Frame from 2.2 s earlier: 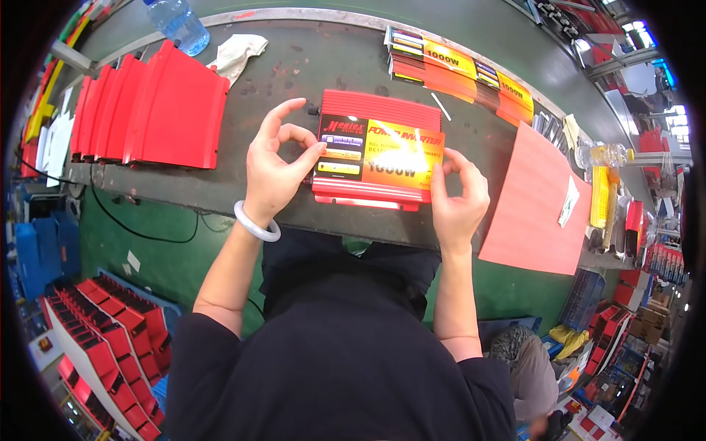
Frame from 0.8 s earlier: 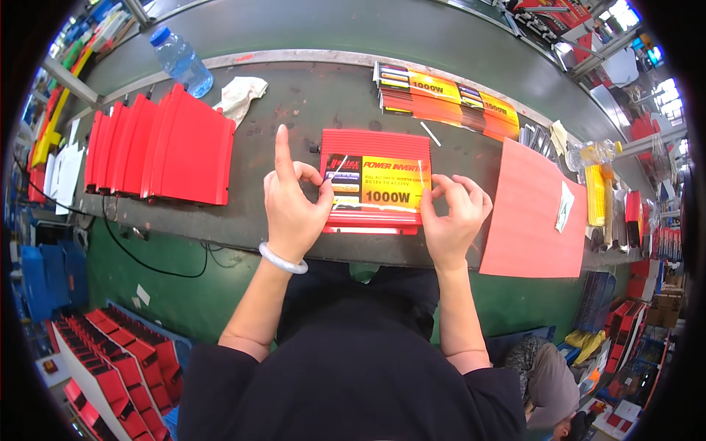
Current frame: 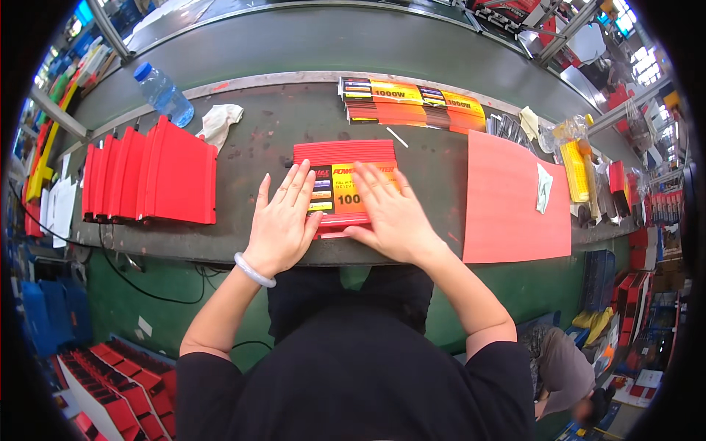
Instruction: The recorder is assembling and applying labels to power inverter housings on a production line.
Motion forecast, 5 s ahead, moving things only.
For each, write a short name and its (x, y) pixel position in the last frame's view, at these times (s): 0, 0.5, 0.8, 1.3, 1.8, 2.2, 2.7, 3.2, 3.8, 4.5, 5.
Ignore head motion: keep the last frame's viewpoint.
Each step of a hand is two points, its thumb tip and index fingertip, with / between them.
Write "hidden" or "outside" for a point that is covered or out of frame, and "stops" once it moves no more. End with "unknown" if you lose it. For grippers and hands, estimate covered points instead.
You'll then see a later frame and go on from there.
red inverter housing: (345, 185) (345, 185) (345, 185) (345, 185) (345, 185) (345, 185) (345, 185) (343, 190) (357, 185) (391, 179) (411, 173)
yellow and black 1000W label: (344, 187) (344, 187) (344, 187) (344, 187) (344, 187) (344, 187) (344, 187) (346, 194) (361, 203) (394, 191) (411, 188)
left hand: (313, 213)/(309, 170) (369, 213)/(373, 172) (336, 229)/(312, 178) (314, 224)/(306, 186) (293, 202)/(273, 169) (311, 172)/(258, 137) (309, 200)/(256, 154) (284, 184)/(294, 178) (291, 183)/(292, 159) (351, 196)/(326, 142) (343, 164)/(335, 140)
right hand: (347, 228)/(359, 173) (373, 225)/(383, 179) (359, 239)/(370, 190) (320, 240)/(320, 194) (417, 200)/(432, 170) (370, 177)/(400, 144) (377, 183)/(405, 148) (396, 169)/(384, 170) (401, 192)/(408, 161) (419, 197)/(436, 158) (433, 199)/(455, 158)

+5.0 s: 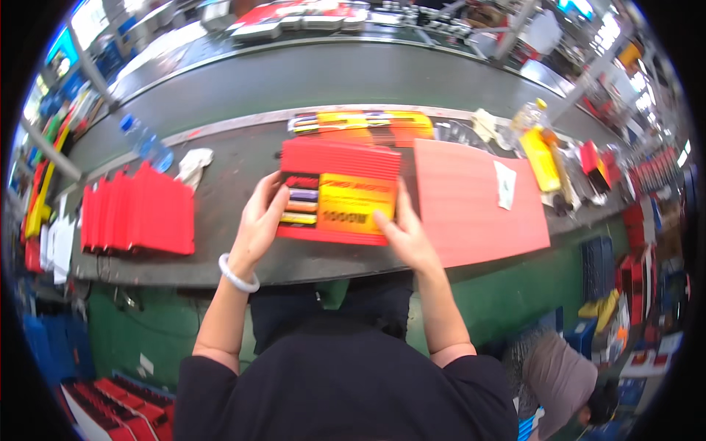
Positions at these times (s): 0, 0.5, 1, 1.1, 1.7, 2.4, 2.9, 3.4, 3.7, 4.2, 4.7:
red inverter housing: (339, 192) (366, 169) (409, 178) (407, 186) (524, 227) (569, 225) (542, 181) (535, 181) stops
yellow and black 1000W label: (336, 204) (359, 187) (402, 189) (402, 195) (524, 233) (565, 224) (527, 182) (521, 185) stops
large pink sheet: (480, 203) (480, 203) (480, 203) (480, 203) (457, 207) (431, 209) (410, 212) (410, 213) (414, 207) (463, 234) (455, 240)
pale green paper scrap: (505, 184) (505, 184) (505, 184) (505, 184) (505, 184) (475, 191) (449, 198) (448, 198) (444, 196) hidden hidden
left hand: (288, 193)/(282, 174) (282, 150)/(288, 138) (340, 175)/(342, 138) (335, 164)/(342, 136) (412, 200)/(399, 186) (358, 162)/(369, 152) (321, 170)/(333, 164) (321, 170)/(330, 162) (316, 160)/(324, 152) (451, 244)/(463, 221) (451, 287)/(475, 265)
right hand: (373, 213)/(395, 172) (379, 211)/(405, 170) (418, 216)/(434, 185) (419, 221)/(432, 190) (534, 272)/(535, 255) (563, 249)/(571, 252) (527, 200)/(553, 203) (527, 224)/(533, 232) (479, 250)/(477, 246) (478, 263)/(482, 243) (476, 270)/(482, 250)

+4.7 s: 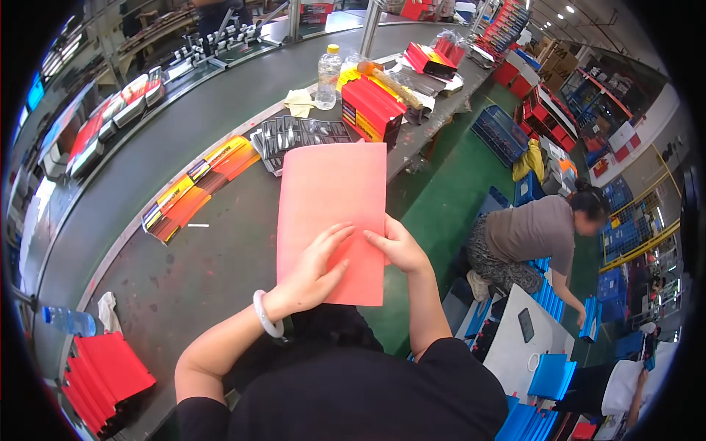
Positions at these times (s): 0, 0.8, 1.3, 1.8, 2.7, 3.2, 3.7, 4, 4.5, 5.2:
large pink sheet: (332, 218) (435, 248) (388, 256) (363, 194) hidden hidden hidden hidden hidden hidden
stack of black label sheets: (300, 137) (300, 137) (300, 137) (300, 137) (300, 137) (300, 137) (290, 136) (297, 133) (283, 143) (283, 143)
red inverter housing: (121, 365) (121, 365) (121, 365) (121, 365) (121, 365) (121, 365) (121, 365) (121, 365) (112, 373) (116, 338)
left hand: (345, 265)/(352, 230) (226, 306)/(229, 292) (221, 306)/(223, 292) (145, 274)/(143, 262) (137, 285)/(123, 268) (129, 350)/(114, 337) (126, 392)/(112, 385) (125, 431)/(115, 431) (135, 404)/(128, 397) (138, 370)/(114, 378)
right hand: (364, 231)/(360, 209) (444, 263)/(440, 257) (404, 266)/(403, 260) (347, 206)/(344, 203) (351, 264)/(347, 263) (349, 254)/(348, 253) (294, 136)/(301, 132) (295, 131)/(303, 118) (160, 269)/(142, 253) (155, 336)/(130, 301)

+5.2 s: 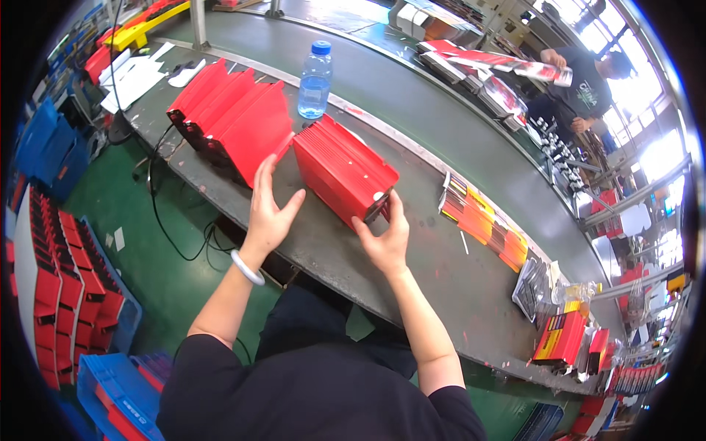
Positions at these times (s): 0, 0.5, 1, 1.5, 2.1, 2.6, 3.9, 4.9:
red inverter housing: (344, 171) (414, 263) (422, 272) stops
yellow and black 1000W label: hidden hidden hidden (464, 198) (469, 200) (467, 199) (470, 199) (487, 215)
left hand: (301, 194)/(277, 157) (380, 244)/(380, 226) (371, 242)/(371, 228) (371, 224)/(375, 209) (436, 183)/(427, 191) (443, 192)/(438, 195) (433, 200)/(433, 203) (435, 206)/(435, 208)
right hand: (357, 219)/(388, 186) (449, 272)/(439, 262) (473, 264)/(466, 271) (456, 202)/(464, 188) (464, 208)/(466, 201) (464, 210)/(464, 200) (445, 201)/(447, 197) (454, 210)/(453, 213)

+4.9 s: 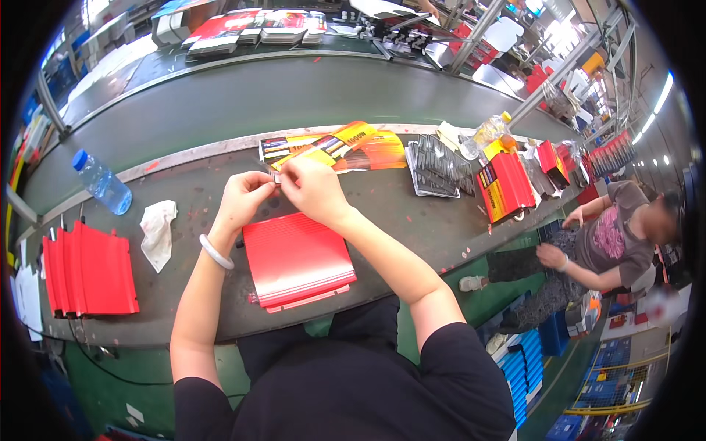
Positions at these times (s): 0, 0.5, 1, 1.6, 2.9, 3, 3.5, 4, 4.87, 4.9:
yellow and black 1000W label: (325, 149) (355, 144) (315, 166) (298, 191) (294, 222) (295, 217) (293, 215) (298, 225) (304, 260) (304, 261)
white label backing paper: hidden (263, 168) (240, 172) stops
left hand: (270, 185)/(274, 184) (221, 189)/(223, 191) (298, 161)/(305, 148) (239, 201)/(246, 187) (234, 232)/(235, 226) (237, 229)/(238, 225) (233, 229)/(236, 225) (235, 245)/(233, 247) (253, 268)/(252, 270) (253, 268)/(252, 270)
right hand: (286, 175)/(289, 176) (393, 141)/(383, 135) (327, 181)/(323, 175) (346, 192)/(341, 185) (347, 211)/(346, 208) (348, 208)/(345, 204) (350, 199)/(350, 195) (358, 219)/(363, 209) (357, 247)/(360, 241) (357, 247)/(360, 241)

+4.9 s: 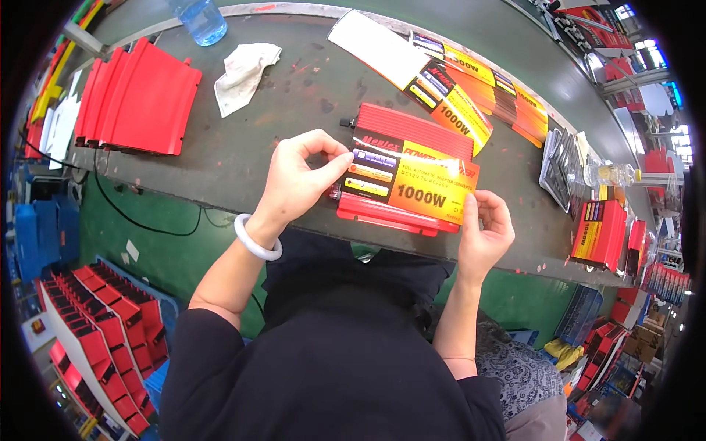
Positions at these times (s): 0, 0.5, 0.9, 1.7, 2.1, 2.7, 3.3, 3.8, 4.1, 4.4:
left hand: (348, 158)/(344, 160) (351, 156)/(347, 156) (353, 156)/(349, 155) (356, 165)/(352, 159) stops
right hand: (469, 198)/(474, 194) (472, 209)/(485, 205) (470, 202)/(480, 199) (469, 198)/(476, 194) (469, 198)/(475, 193) (468, 199)/(476, 195) (464, 199)/(472, 194) stops

